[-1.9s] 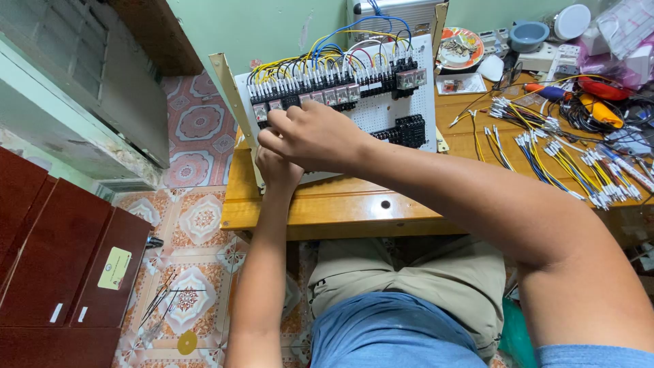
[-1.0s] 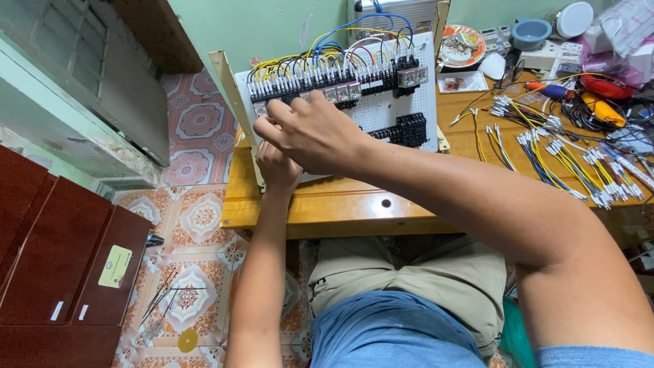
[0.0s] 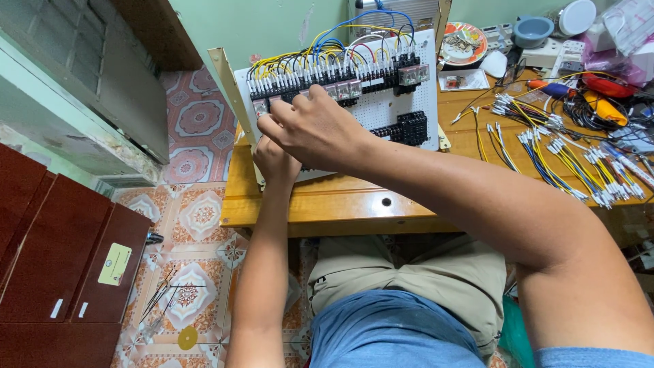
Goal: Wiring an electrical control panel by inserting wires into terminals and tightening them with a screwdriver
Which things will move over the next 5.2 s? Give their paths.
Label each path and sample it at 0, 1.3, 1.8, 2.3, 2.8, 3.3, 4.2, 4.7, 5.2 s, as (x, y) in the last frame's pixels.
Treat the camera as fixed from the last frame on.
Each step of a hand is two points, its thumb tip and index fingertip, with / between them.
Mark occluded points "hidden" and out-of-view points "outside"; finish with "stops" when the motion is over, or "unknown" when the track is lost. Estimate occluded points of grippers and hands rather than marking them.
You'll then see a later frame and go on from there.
left hand: (295, 133)/(287, 140) (295, 130)/(287, 140) (293, 129)/(296, 120) (295, 131)/(297, 121) (294, 126)/(294, 123) (297, 127)/(296, 121) (294, 125)/(295, 121) (288, 121)/(285, 117) (289, 122)/(285, 120)
right hand: (287, 131)/(277, 124) (288, 125)/(284, 127) (312, 138)/(320, 129) (306, 144)/(313, 137) (291, 172)/(310, 164) (308, 165)/(301, 154) (302, 171)/(292, 171) (301, 164)/(292, 162) (304, 165)/(287, 155)

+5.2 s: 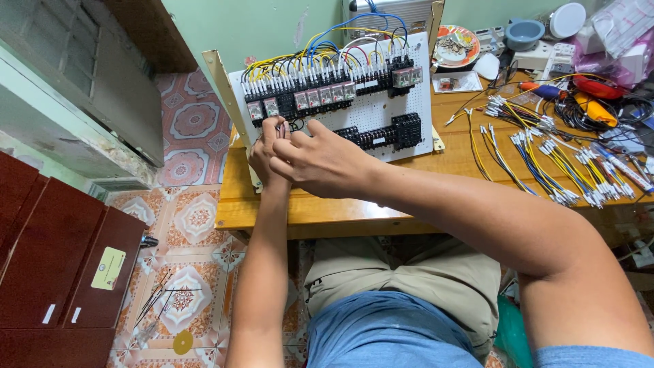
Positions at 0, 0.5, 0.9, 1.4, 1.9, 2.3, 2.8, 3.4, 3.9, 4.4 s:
orange and blue screwdriver: hidden hidden hidden hidden hidden hidden (328, 139) (409, 162) (419, 161) (416, 177)
thin black wire: hidden hidden hidden hidden hidden hidden hidden hidden (383, 165) (381, 182)
left hand: (284, 124)/(280, 122) (283, 124)/(279, 123) (282, 125)/(278, 123) (282, 124)/(279, 123) (283, 124)/(281, 123) (284, 125)/(280, 123) (278, 127)/(280, 126) (387, 171)/(389, 164) (379, 175)/(379, 169) (368, 186)/(367, 184)
right hand: (299, 167)/(282, 157) (293, 167)/(290, 156) (291, 168)/(284, 155) (295, 166)/(294, 157) (292, 169)/(294, 158) (296, 167)/(294, 161) (338, 138)/(348, 125) (388, 175)/(375, 166) (394, 161)/(391, 168) (396, 181)/(397, 177)

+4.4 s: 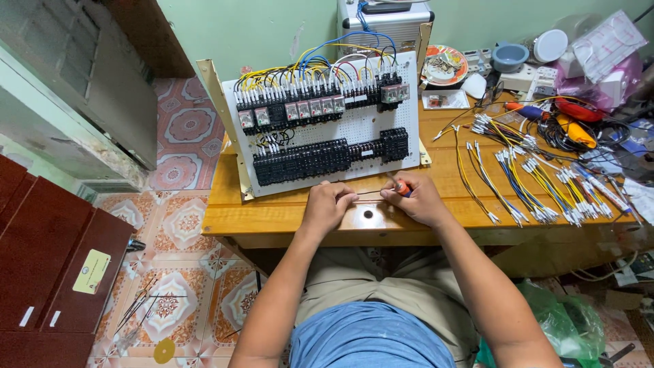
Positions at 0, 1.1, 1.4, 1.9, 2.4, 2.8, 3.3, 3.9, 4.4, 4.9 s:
left hand: (356, 195)/(355, 194) (364, 185)/(359, 186) (359, 187)/(353, 188) (367, 187)/(362, 188) (372, 193)/(371, 191) (370, 191)/(365, 191) (374, 195)/(370, 194) (367, 190)/(365, 188) stops

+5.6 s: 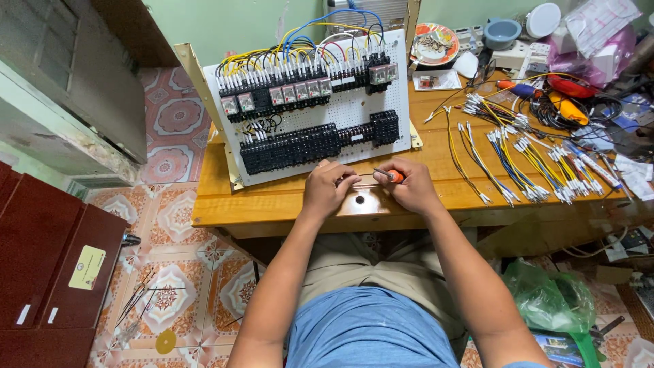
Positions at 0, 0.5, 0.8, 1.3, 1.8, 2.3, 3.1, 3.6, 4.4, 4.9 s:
orange and blue screwdriver: (394, 176) (389, 179) (390, 179) (394, 181) (398, 170) (376, 186) (520, 90) (514, 94) (504, 105) (509, 101)
left hand: (359, 178)/(354, 176) (360, 180)/(360, 177) (358, 178)/(357, 176) (357, 179)/(354, 177) (359, 180)/(357, 179) (363, 183)/(362, 182) (368, 183)/(358, 151) (370, 180)/(363, 165) (369, 181)/(363, 172) (368, 182)/(361, 174)
right hand: (375, 177)/(377, 176) (373, 180)/(374, 175) (375, 181)/(374, 176) (370, 180)/(373, 176) (392, 173)/(390, 168) (374, 192)/(376, 183) (507, 101)/(512, 100) (501, 102)/(506, 98) (497, 118)/(504, 111) (502, 113)/(506, 93)

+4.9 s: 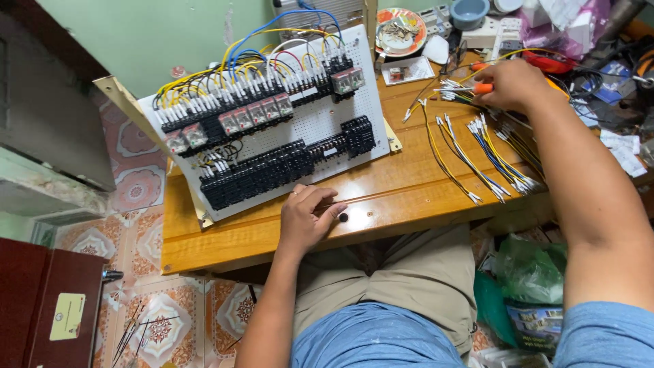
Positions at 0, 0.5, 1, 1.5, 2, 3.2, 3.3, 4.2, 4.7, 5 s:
orange and blue screwdriver: (482, 89) (458, 105) (235, 177) hidden hidden hidden hidden hidden hidden hidden
left hand: (345, 205)/(336, 196) (304, 200)/(303, 199) (203, 174)/(202, 168) (229, 165)/(226, 154) (221, 166)/(221, 165) (231, 226)/(232, 231) (231, 228)/(232, 233) (228, 230)/(227, 236) (221, 227)/(221, 233) (219, 222)/(218, 229)
right hand: (477, 103)/(479, 79) (485, 116)/(475, 92) (249, 188)/(237, 179) (214, 165)/(210, 165) (203, 175)/(201, 175) (170, 199)/(172, 196) (172, 192)/(170, 189) (181, 178)/(172, 171) (193, 173)/(171, 166) (187, 173)/(173, 167)

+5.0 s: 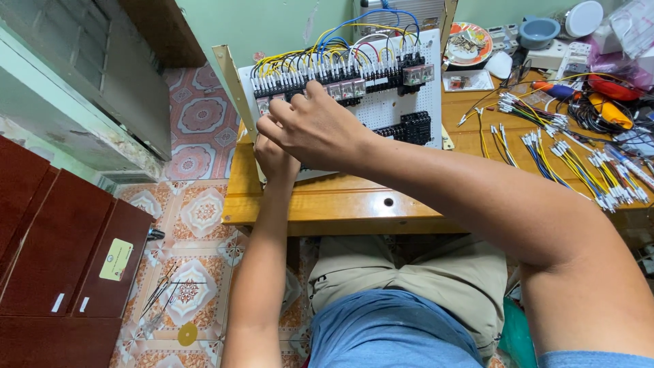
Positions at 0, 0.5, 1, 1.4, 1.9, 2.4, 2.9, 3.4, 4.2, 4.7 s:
left hand: (284, 188)/(282, 194) (299, 135)/(298, 142) (299, 125)/(297, 133) (292, 124)/(298, 126) (289, 124)/(293, 128) (296, 123)/(294, 126) (298, 124)/(293, 128) (300, 124)/(294, 129) (293, 122)/(295, 132) (298, 121)/(292, 129)
right hand: (288, 129)/(278, 122) (290, 134)/(295, 128) (289, 137)/(285, 126) (296, 124)/(306, 119) (299, 138)/(309, 134) (301, 162)/(295, 159) (301, 171)/(290, 164) (297, 176)/(283, 171) (291, 178)/(279, 175) (292, 178)/(286, 179)

